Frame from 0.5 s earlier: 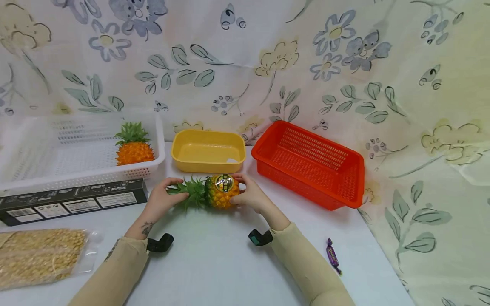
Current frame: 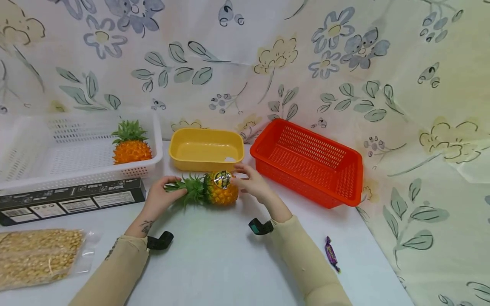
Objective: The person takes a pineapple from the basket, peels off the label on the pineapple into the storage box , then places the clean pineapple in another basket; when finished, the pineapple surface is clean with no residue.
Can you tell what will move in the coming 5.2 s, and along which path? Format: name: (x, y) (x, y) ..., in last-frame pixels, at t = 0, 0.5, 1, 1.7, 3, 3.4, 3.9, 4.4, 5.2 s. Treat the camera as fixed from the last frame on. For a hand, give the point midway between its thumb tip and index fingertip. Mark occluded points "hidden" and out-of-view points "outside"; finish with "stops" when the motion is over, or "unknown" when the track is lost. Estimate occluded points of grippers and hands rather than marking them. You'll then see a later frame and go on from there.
round black and gold label: (222, 179) (221, 179) (222, 179) (224, 183) (209, 157) (197, 154) stops
left hand: (180, 186) (181, 185) (180, 186) (180, 186) (180, 187) (180, 186) (180, 186) (181, 186) (220, 175)
right hand: (230, 174) (222, 172) (222, 174) (229, 182) (211, 151) (220, 139) (253, 163) (281, 172) (283, 171)

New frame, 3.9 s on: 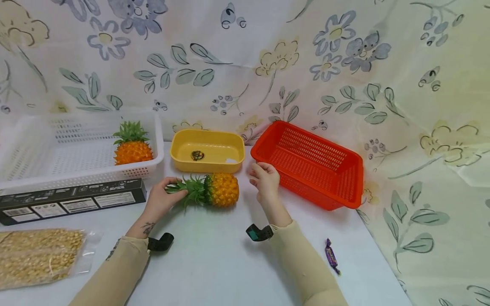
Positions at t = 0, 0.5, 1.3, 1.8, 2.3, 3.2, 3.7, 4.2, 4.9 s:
yellow-orange toy pineapple: (213, 190) (213, 190) (216, 190) (215, 189) (215, 190) (214, 208) stops
left hand: (181, 187) (181, 187) (221, 176) (233, 185) (231, 192) (221, 211) (216, 208) (219, 209) (218, 215)
right hand: (254, 165) (281, 173) (284, 173) (284, 173) (284, 173) (284, 172) (284, 172) (288, 176) (288, 176)

